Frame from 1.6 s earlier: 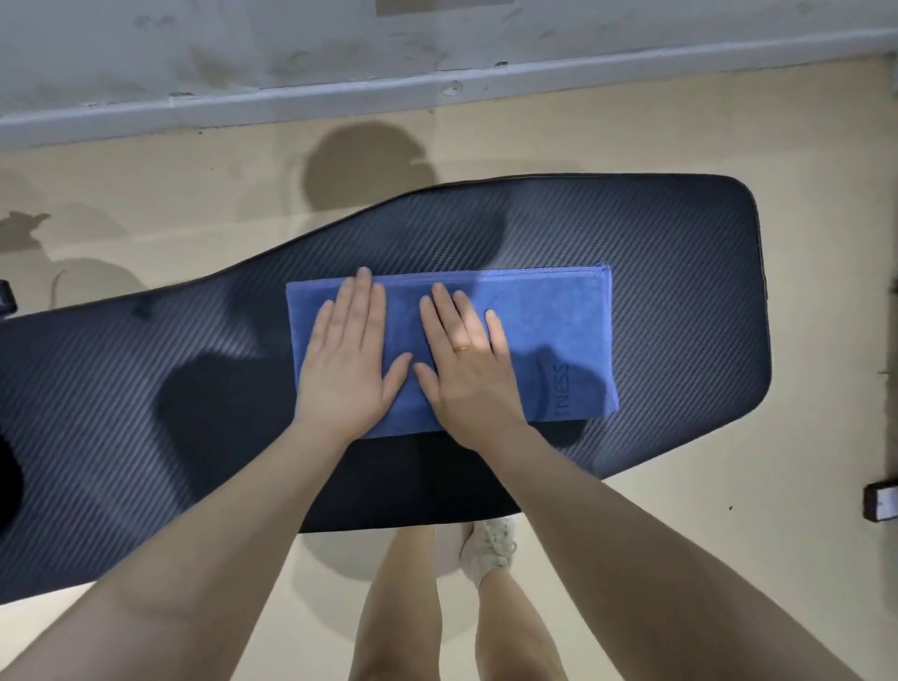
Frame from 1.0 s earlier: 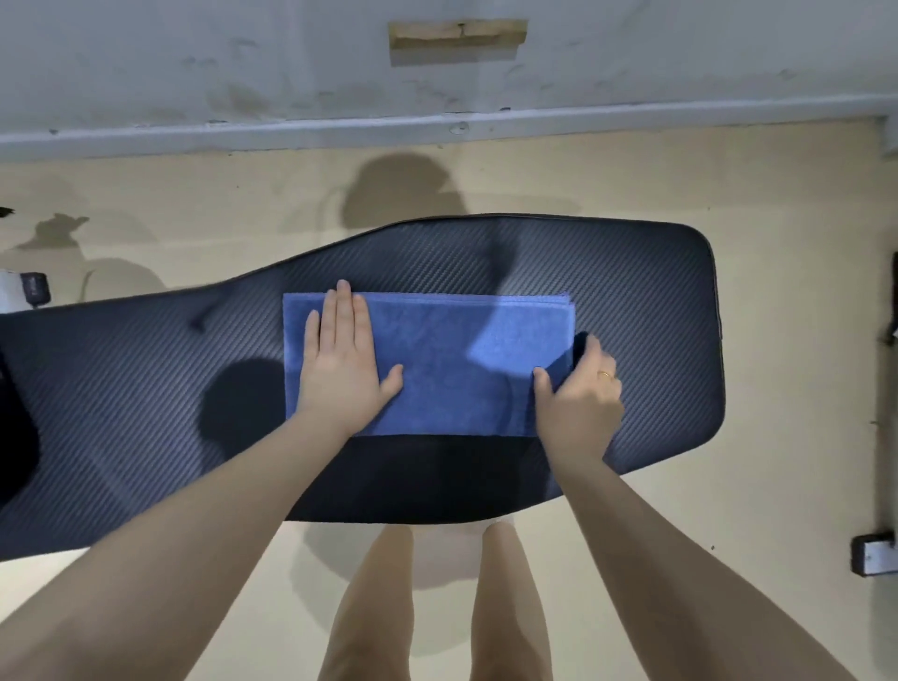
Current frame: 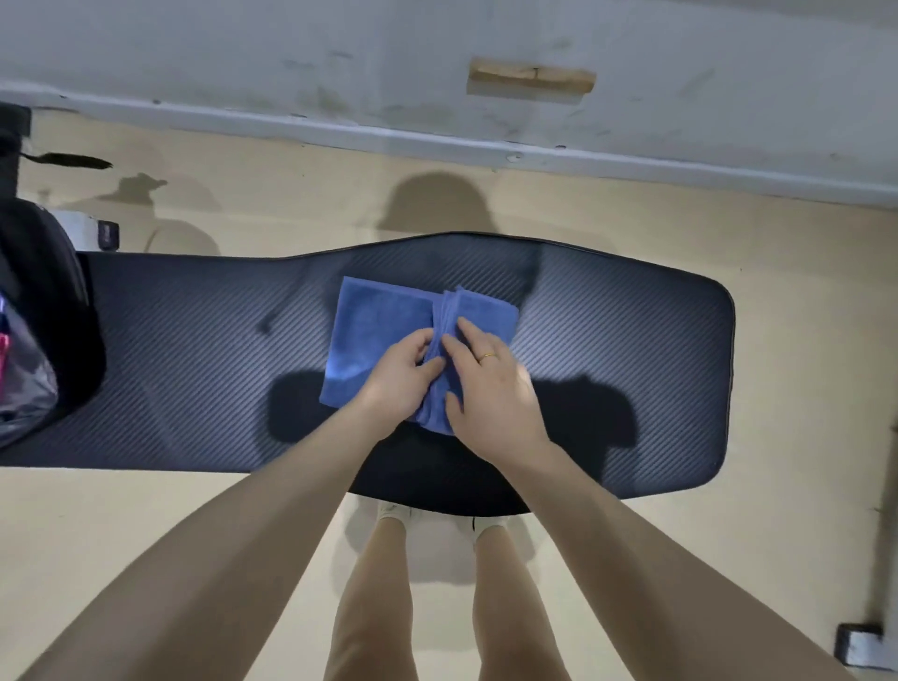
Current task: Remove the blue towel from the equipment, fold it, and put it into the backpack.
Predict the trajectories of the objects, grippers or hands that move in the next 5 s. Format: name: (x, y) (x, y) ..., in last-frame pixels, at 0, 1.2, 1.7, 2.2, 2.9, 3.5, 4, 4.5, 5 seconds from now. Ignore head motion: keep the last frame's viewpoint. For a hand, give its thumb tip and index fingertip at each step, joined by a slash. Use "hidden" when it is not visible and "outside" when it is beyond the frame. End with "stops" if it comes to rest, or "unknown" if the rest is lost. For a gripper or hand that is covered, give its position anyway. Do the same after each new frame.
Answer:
blue towel: (418, 351) (461, 359) (467, 358) (463, 348) (49, 534) outside outside outside outside
left hand: (444, 352)/(457, 336) (467, 374)/(476, 354) (491, 441)/(473, 369) (457, 404)/(458, 369) outside outside outside outside outside
right hand: (446, 380)/(447, 320) (490, 345)/(469, 323) (521, 377)/(482, 337) (501, 395)/(474, 320) outside/(45, 479) outside outside outside outside

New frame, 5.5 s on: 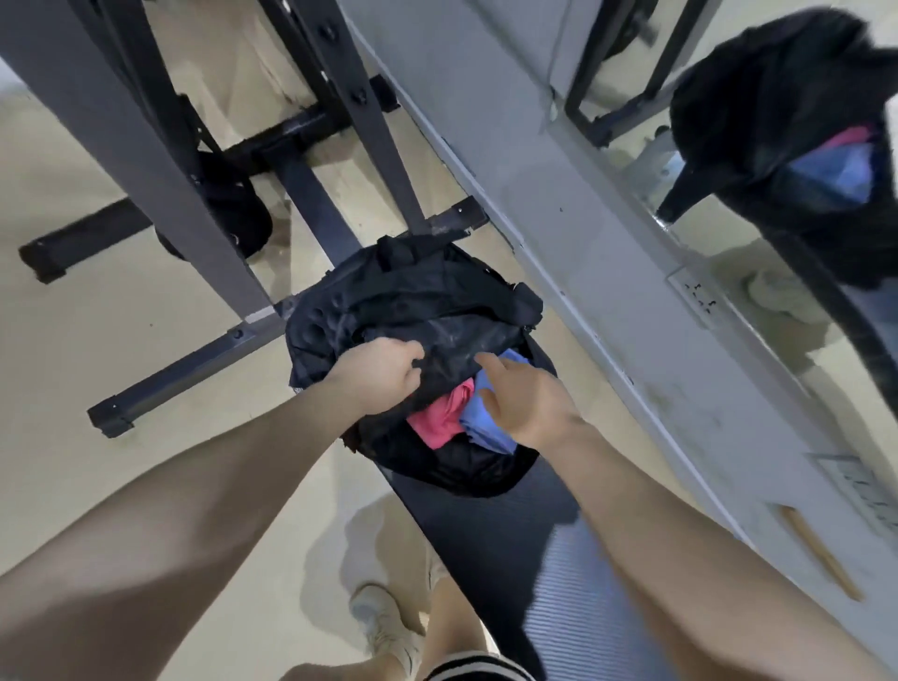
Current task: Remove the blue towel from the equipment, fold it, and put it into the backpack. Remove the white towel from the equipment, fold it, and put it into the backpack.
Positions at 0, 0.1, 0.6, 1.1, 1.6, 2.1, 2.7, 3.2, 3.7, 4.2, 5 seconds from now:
left hand: (416, 361)/(420, 346) (376, 340)/(383, 329) outside unknown
right hand: (486, 377)/(480, 354) (464, 345)/(462, 335) outside outside outside outside outside outside outside outside outside

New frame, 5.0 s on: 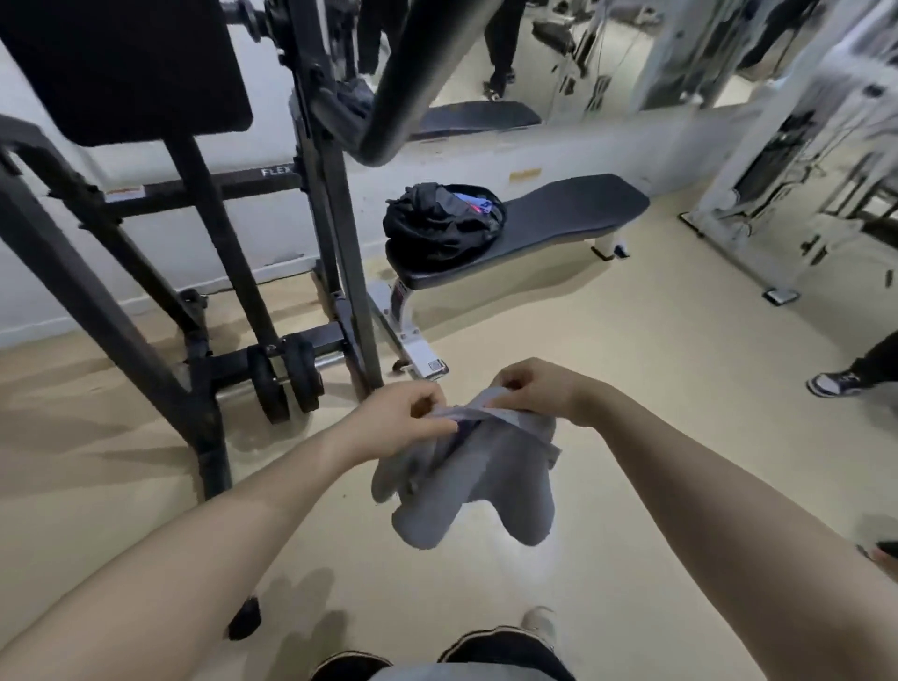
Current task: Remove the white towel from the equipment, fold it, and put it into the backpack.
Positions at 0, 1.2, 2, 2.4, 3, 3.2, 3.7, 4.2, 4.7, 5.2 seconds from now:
white towel: (470, 463) (613, 234) (600, 180) (578, 202) (565, 193) (563, 192) (566, 200) (557, 198) (550, 209) (561, 200)
left hand: (456, 423)/(436, 423) (593, 217)/(596, 210) (577, 164)/(580, 161) (552, 178)/(553, 182) (525, 195)/(522, 197) (522, 208)/(524, 208) (547, 214)/(540, 218) (524, 209)/(521, 212) (566, 207)/(565, 214) (599, 201)/(593, 213)
right hand: (482, 403)/(488, 406) (639, 176)/(634, 179) (627, 153)/(626, 156) (595, 171)/(594, 176) (549, 184)/(546, 189) (542, 199)/(539, 200) (530, 201)/(531, 205) (504, 189)/(502, 190) (571, 197)/(570, 204) (587, 193)/(586, 194)

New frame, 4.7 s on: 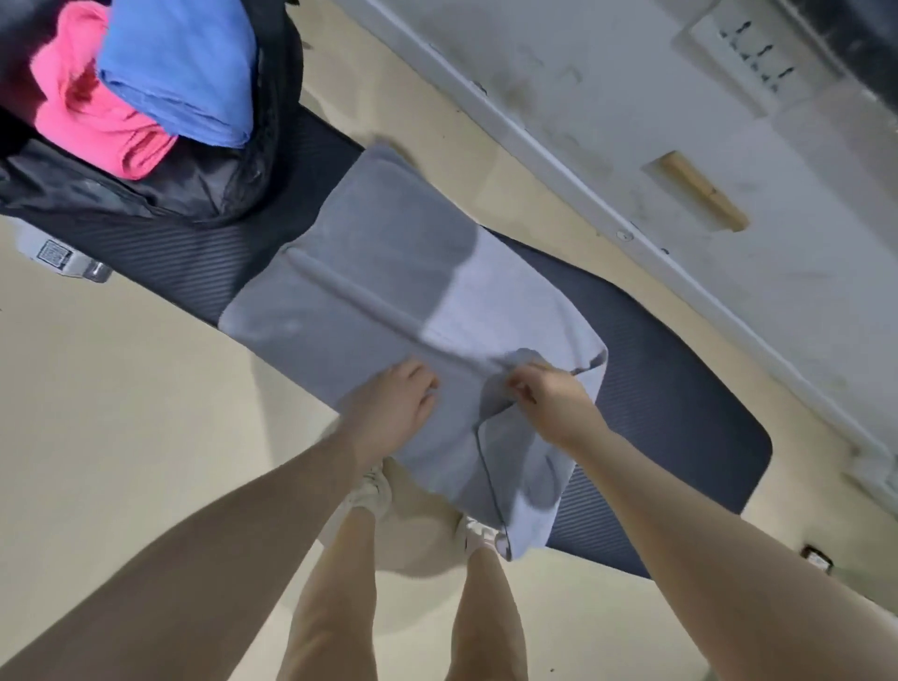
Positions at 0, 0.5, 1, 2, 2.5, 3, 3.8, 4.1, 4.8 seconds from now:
white towel: (421, 337) (447, 362) (540, 404) (512, 411) (471, 388) (444, 357) (544, 427) (527, 413) (572, 410)
left hand: (434, 389)/(426, 392) (536, 478)/(497, 468) (668, 542)/(656, 525) (314, 354)/(305, 337) (305, 334)/(295, 345) (249, 274)/(232, 263) (622, 549)/(629, 570) (615, 502)/(583, 514) (577, 255)/(565, 247)
right hand: (516, 384)/(506, 384) (557, 428)/(553, 425) (730, 427)/(751, 455) (460, 288)/(448, 279) (436, 193)/(438, 182) (422, 158)/(413, 180) (692, 444)/(688, 440) (683, 443)/(678, 442) (729, 382)/(717, 375)

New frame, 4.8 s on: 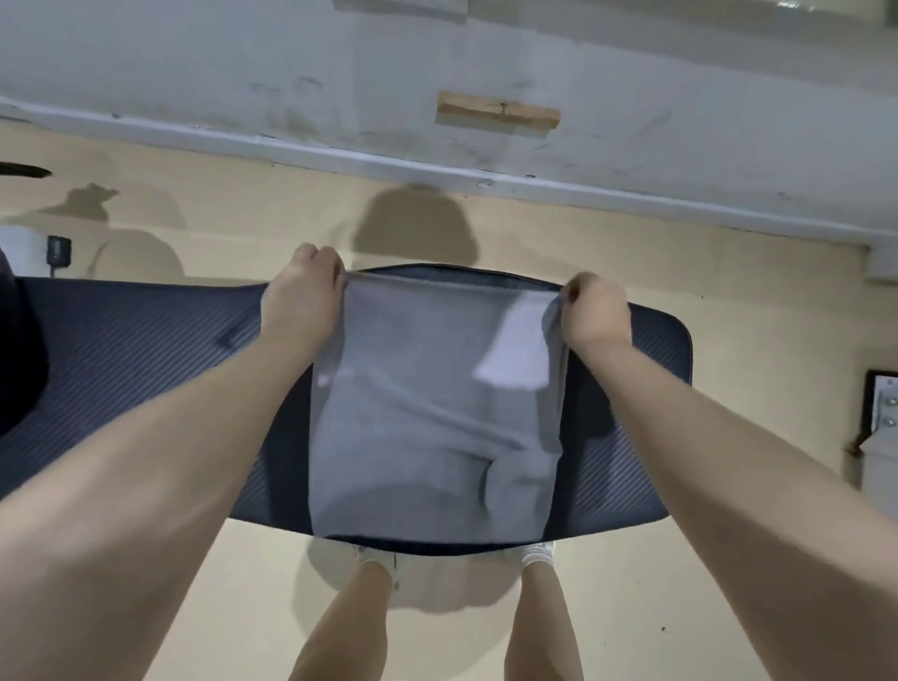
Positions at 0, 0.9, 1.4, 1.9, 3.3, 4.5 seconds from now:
white towel: (435, 407) (439, 385) (434, 400) (432, 395) (438, 404) (435, 417)
left hand: (333, 266)/(327, 261) (367, 481)/(355, 477) (298, 530)/(300, 508) (317, 495)/(308, 513) (307, 510)/(298, 527) (317, 421)/(319, 392)
right hand: (575, 294)/(569, 290) (543, 473)/(529, 457) (545, 507)/(539, 503) (535, 501)/(538, 496) (529, 513)/(541, 494) (554, 450)/(543, 441)

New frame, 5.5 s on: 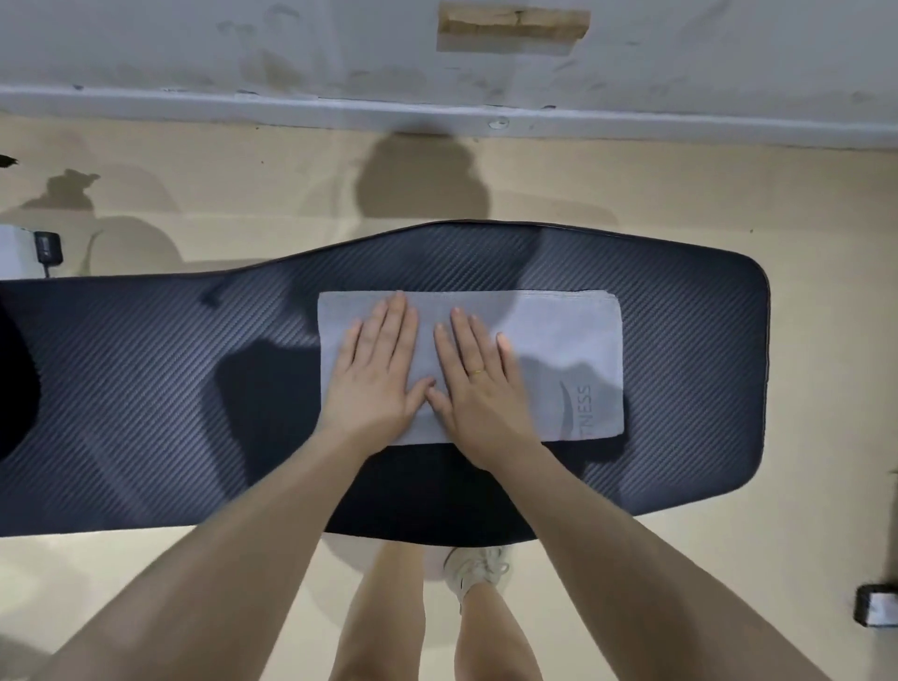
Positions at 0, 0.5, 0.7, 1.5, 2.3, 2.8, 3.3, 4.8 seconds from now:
white towel: (470, 365) (470, 365) (469, 368) (424, 367) (422, 366) (484, 366) (480, 361) outside
left hand: (426, 373)/(401, 312) (468, 403)/(419, 292) (516, 420)/(514, 320) (457, 346)/(471, 354) (360, 382)/(350, 393) (514, 395)/(507, 387) (545, 444)/(470, 363) outside
right hand: (430, 383)/(445, 325) (569, 370)/(596, 328) (590, 370)/(640, 351) (470, 447)/(466, 377) (433, 426)/(447, 323) (547, 327)/(529, 282) (567, 381)/(503, 348) outside

